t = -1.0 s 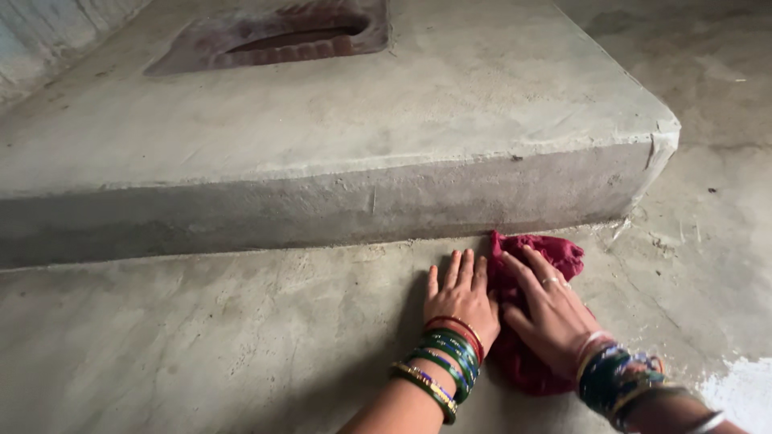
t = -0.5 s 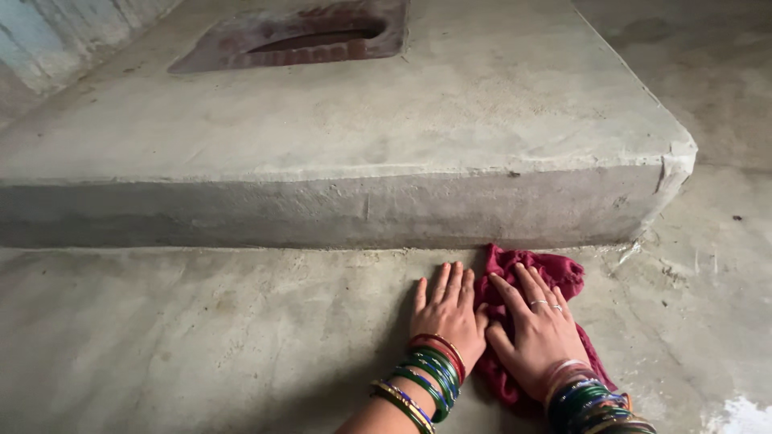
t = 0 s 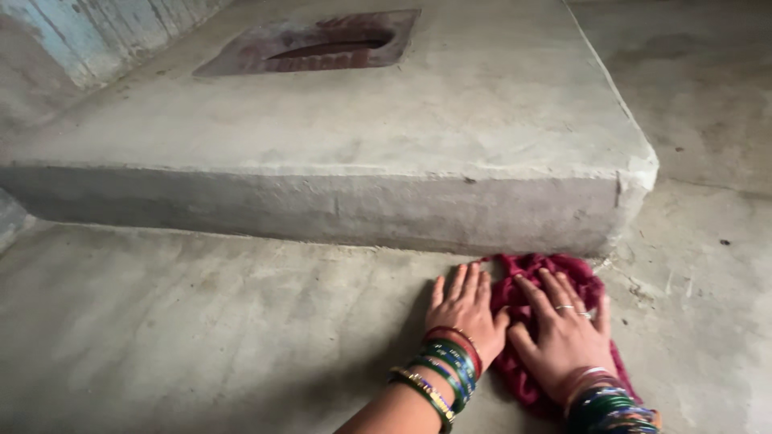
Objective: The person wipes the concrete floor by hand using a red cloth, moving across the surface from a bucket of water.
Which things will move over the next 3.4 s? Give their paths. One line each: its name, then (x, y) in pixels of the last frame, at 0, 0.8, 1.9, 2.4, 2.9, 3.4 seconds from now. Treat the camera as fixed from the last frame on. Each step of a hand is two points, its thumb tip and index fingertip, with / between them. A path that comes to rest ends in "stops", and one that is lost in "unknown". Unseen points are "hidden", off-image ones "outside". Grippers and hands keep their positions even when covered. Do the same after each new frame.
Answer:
red cloth: (555, 325) (647, 334) outside (701, 356) (665, 363) (659, 343)
left hand: (505, 312)/(481, 271) (578, 324)/(558, 279) (726, 358)/(705, 304) (627, 332)/(616, 284) (595, 332)/(589, 288) (595, 329)/(582, 289)
right hand: (516, 326)/(524, 273) (592, 334)/(607, 286) (745, 372)/outside (643, 343)/(673, 301) (609, 351)/(641, 306) (600, 346)/(620, 291)

